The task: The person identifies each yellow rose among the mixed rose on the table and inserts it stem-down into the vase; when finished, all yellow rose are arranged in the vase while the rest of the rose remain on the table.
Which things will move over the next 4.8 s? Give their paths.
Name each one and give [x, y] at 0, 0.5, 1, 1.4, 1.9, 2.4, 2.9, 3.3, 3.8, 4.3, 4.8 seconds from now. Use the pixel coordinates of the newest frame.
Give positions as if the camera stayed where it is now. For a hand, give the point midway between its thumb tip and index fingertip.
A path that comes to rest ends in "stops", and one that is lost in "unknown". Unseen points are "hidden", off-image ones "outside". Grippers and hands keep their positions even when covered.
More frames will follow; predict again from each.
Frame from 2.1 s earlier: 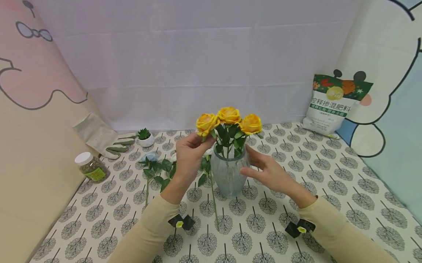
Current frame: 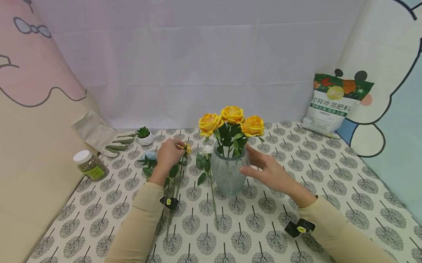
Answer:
yellow rose: [187, 150] [187, 150] [187, 150] [187, 150] [187, 146] [186, 138] [187, 131] [183, 126] [176, 118] [168, 110] [157, 103]
left hand: [183, 148] [182, 151] [182, 153] [182, 153] [182, 149] [183, 143] [183, 137] [181, 134] [175, 127] [171, 120] [163, 116]

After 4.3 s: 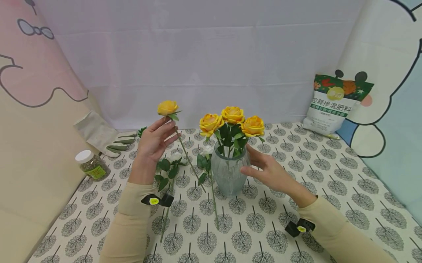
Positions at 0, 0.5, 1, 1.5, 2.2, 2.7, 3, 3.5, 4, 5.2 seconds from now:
yellow rose: [169, 110] [158, 103] [131, 97] [100, 99] [121, 106] [125, 113] [133, 115] [147, 114] [156, 110] [185, 115]
left hand: [172, 120] [164, 116] [142, 111] [122, 110] [144, 118] [149, 126] [154, 126] [163, 126] [169, 123] [195, 126]

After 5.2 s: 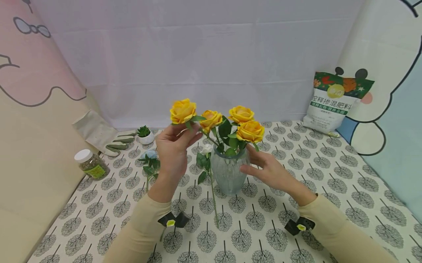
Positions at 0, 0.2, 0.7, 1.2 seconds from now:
yellow rose: [184, 113] [192, 116] [204, 119] [205, 123]
left hand: [194, 124] [200, 126] [210, 130] [213, 127]

